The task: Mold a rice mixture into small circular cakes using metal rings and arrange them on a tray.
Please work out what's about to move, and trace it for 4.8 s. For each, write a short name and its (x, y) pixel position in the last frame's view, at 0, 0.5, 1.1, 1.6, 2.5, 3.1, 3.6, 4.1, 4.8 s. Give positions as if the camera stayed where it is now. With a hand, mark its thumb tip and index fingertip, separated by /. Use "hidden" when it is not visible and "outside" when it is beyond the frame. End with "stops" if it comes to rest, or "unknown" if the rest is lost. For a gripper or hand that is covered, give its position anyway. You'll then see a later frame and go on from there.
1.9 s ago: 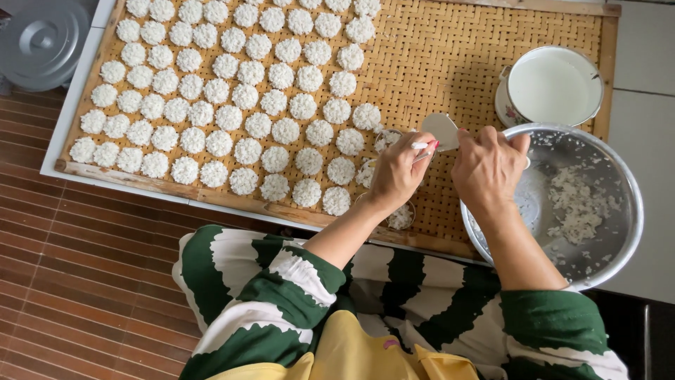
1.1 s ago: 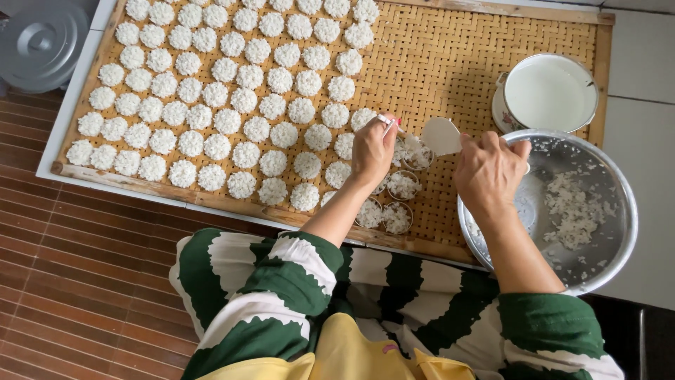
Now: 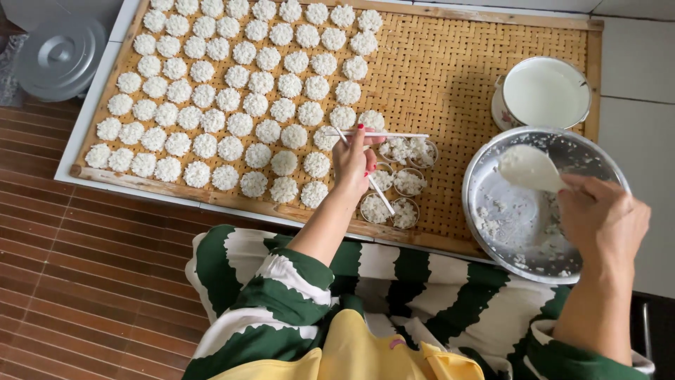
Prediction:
white plastic rice paddle: (551, 179) (534, 213) (540, 232) stops
white chopstick: (378, 134) (357, 163) (333, 194) (376, 229) (419, 213) (416, 211) (431, 236) (430, 238) (434, 242)
white chopstick: (365, 171) (343, 201) (323, 232) (353, 239) (350, 204) (353, 205) (363, 221) (345, 224) (407, 285)
left hand: (363, 128)/(375, 131) (334, 158)/(349, 159) (313, 191)/(324, 192) (370, 225)/(376, 225) (348, 189)/(361, 195) (353, 193)/(363, 200) (364, 211)/(375, 217) (324, 211)/(352, 221) (412, 316)/(420, 285)
right hand: (573, 195)/(575, 175) (553, 216)/(554, 202) (489, 230)/(487, 219) (391, 234)/(385, 216) (406, 207)/(404, 207) (405, 209)/(403, 207) (420, 228)/(418, 227) (422, 233)/(418, 229) (425, 237)/(429, 232)

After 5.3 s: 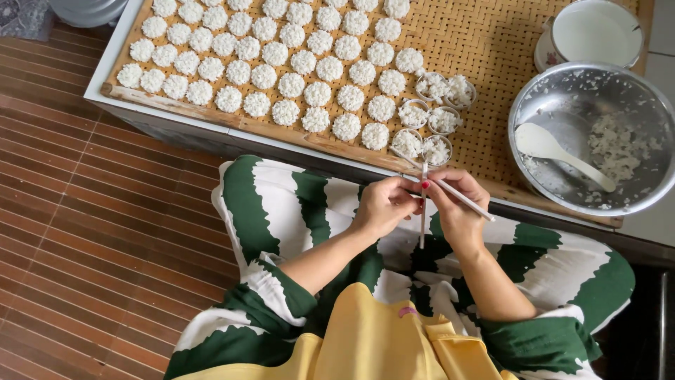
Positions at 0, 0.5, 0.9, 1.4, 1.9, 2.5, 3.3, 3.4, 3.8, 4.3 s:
white chopstick: (445, 186) (483, 180) (456, 190) (452, 186) (454, 185) (455, 180) (453, 169) (451, 168) (455, 168) (447, 173)
white chopstick: (424, 203) (408, 175) (411, 131) (412, 129) (416, 137) (399, 127) stops
left hand: (423, 204)/(420, 192) (407, 172)/(414, 166) (408, 130)/(415, 127) (410, 125)/(417, 125) (418, 136)/(425, 135) (400, 123)/(407, 123) (403, 129)/(401, 140) (402, 129)/(406, 133) stops
right hand: (423, 182)/(433, 177) (471, 170)/(470, 164) (447, 183)/(446, 179) (444, 175)/(442, 173) (447, 174)/(445, 173) (446, 173)/(447, 173) (445, 161)/(443, 161) (444, 162)/(442, 161) (449, 163)/(444, 161) (443, 170)/(438, 172)

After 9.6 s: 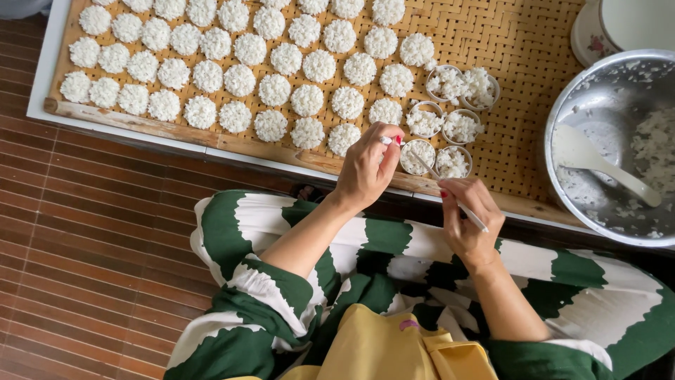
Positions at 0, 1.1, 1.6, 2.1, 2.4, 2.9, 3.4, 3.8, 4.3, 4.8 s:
white chopstick: (449, 191) (471, 206) (464, 201) (449, 196) (451, 199) (450, 196) (460, 193) (450, 188) (452, 191) (457, 190)
white chopstick: (395, 141) (396, 148) (407, 158) (402, 154) (402, 153) (395, 149) stops
left hand: (393, 137)/(396, 149) (395, 143)/(405, 143) (406, 153)/(413, 158) (401, 149)/(409, 149) (403, 147)/(410, 149) (397, 144)/(404, 144) stops
right hand: (447, 187)/(440, 185) (468, 195)/(459, 198) (461, 190)/(454, 194) (445, 190)/(439, 190) (450, 192)/(443, 194) (447, 190)/(442, 189) (455, 185)/(450, 184) (446, 184)/(440, 181) (448, 186)/(442, 182) (453, 183)/(447, 182)

